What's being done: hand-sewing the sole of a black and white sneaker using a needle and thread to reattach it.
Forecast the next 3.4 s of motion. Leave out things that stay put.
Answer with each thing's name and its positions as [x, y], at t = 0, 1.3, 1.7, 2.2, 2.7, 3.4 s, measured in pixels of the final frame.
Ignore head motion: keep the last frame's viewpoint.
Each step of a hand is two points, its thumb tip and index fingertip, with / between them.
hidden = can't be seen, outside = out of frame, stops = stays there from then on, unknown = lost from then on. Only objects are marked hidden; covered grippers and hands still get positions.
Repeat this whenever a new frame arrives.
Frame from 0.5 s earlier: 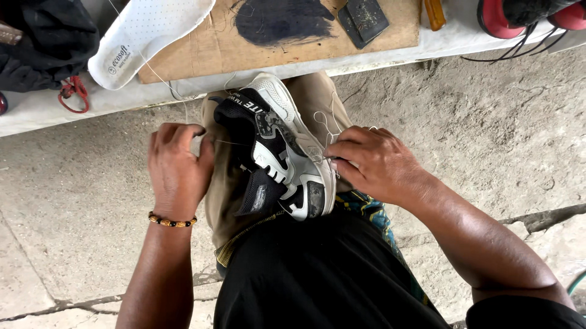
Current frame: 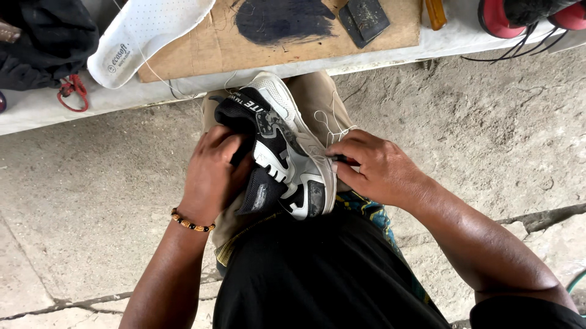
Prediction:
left hand: [253, 153]/[249, 139] [252, 152]/[251, 140] [252, 151]/[251, 140] [252, 153]/[250, 140] [250, 161]/[251, 145] [253, 154]/[237, 142]

